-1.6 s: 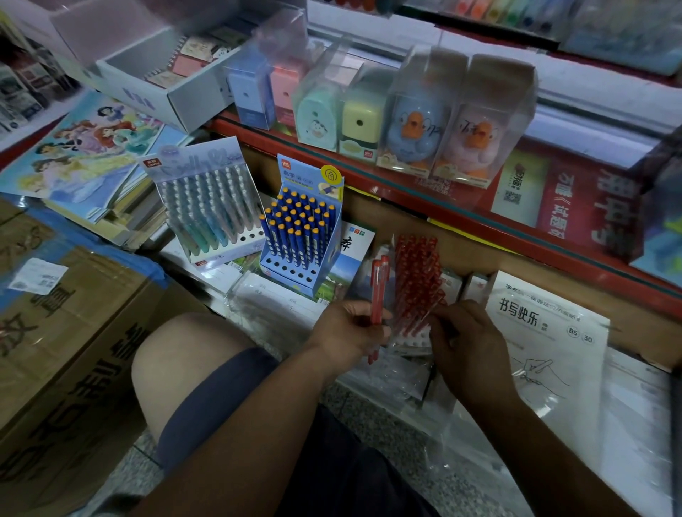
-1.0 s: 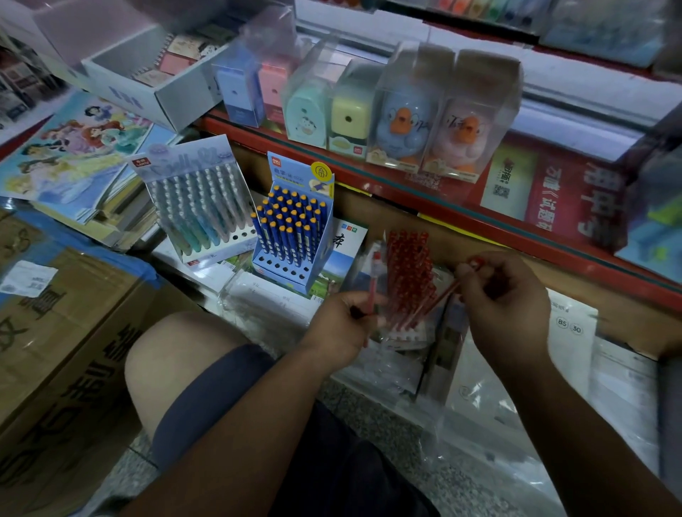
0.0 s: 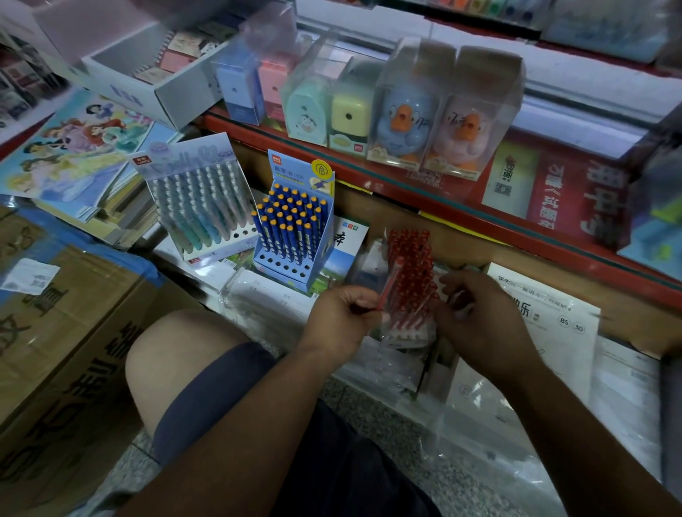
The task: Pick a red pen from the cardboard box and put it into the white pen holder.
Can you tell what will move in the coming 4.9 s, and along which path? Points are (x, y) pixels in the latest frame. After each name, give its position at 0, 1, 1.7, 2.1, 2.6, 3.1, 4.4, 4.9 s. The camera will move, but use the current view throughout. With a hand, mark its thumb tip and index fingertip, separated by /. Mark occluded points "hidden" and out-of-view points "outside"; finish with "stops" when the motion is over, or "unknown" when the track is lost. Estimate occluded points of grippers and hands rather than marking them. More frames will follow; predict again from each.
red pen: (385, 295) (415, 313) (408, 317) hidden hidden hidden hidden hidden
left hand: (384, 318)/(381, 306) (404, 346)/(398, 297) (400, 341)/(394, 298) (343, 277)/(339, 269) outside outside outside outside
right hand: (434, 302)/(435, 282) (421, 324)/(417, 307) (421, 331)/(419, 309) (379, 312)/(375, 302) (38, 316)/(30, 305) outside outside outside

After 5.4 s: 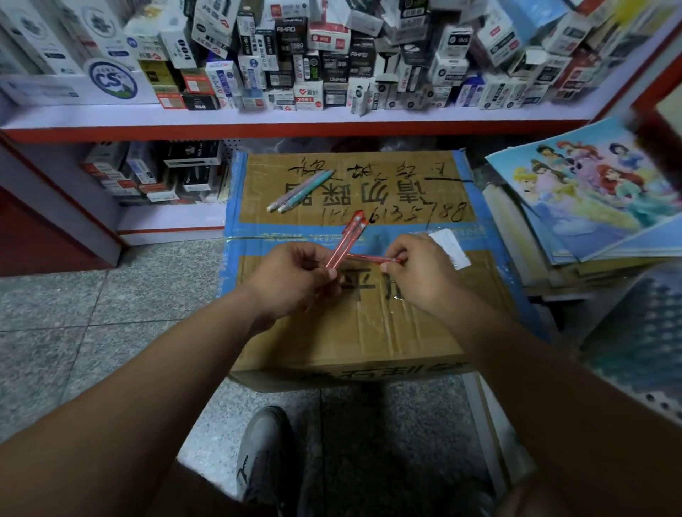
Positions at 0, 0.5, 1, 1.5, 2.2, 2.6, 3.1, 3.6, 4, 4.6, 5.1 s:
red pen: (339, 248) (584, 290) outside outside outside outside outside outside outside hidden outside
red pen: (346, 249) (617, 306) outside outside outside outside hidden outside outside hidden hidden
red pen: (371, 258) outside hidden outside outside hidden hidden hidden hidden hidden hidden
left hand: (332, 273)/(340, 273) (573, 343)/(582, 336) outside outside outside outside outside outside outside outside outside
right hand: (383, 262)/(387, 258) outside unknown

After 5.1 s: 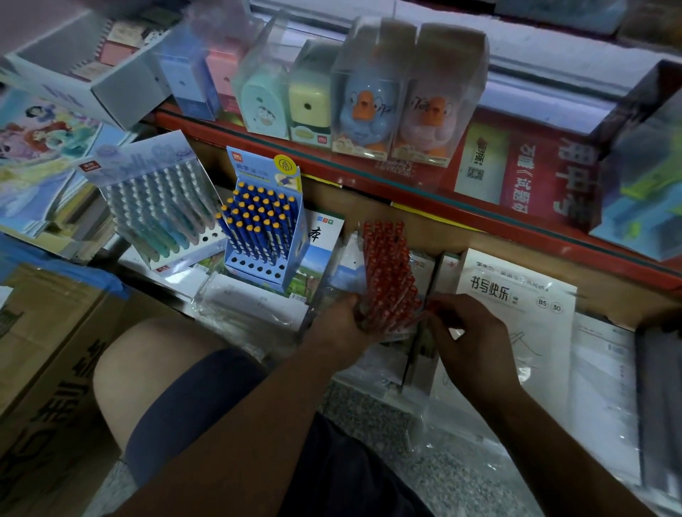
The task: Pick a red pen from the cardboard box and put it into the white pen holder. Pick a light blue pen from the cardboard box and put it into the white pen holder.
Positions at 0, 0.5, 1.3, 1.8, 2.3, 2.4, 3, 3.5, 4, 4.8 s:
light blue pen: hidden hidden outside outside outside outside outside (33, 252) (187, 200) (164, 220)
pale lilac pen: hidden hidden outside outside outside outside outside outside (144, 252) (157, 245)
left hand: (397, 331)/(382, 313) (391, 322)/(378, 305) outside outside outside outside outside outside (125, 228)/(127, 241) (155, 242)/(151, 234)
right hand: (429, 316)/(424, 299) (419, 326)/(421, 306) outside outside outside outside outside (46, 248)/(35, 249) (191, 197)/(182, 158) (178, 208)/(177, 206)

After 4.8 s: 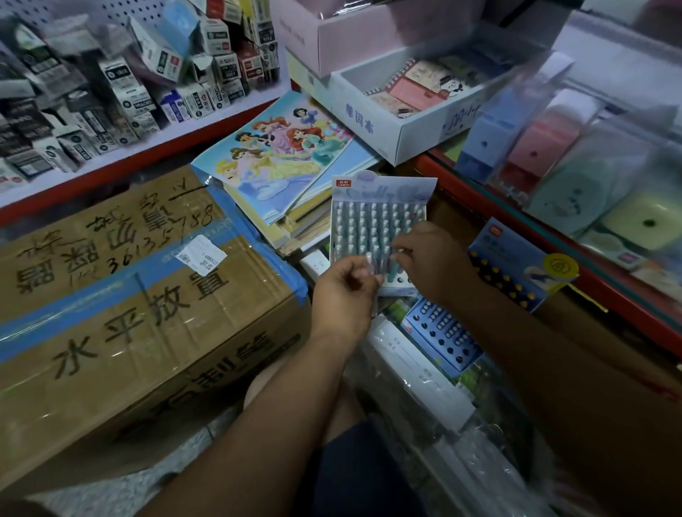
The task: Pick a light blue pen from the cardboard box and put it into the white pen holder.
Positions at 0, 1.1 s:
pale lilac pen: (372, 282) (410, 259)
left hand: (373, 280)/(372, 269) (347, 282)/(335, 247)
right hand: (400, 252)/(399, 248) (413, 239)/(415, 238)

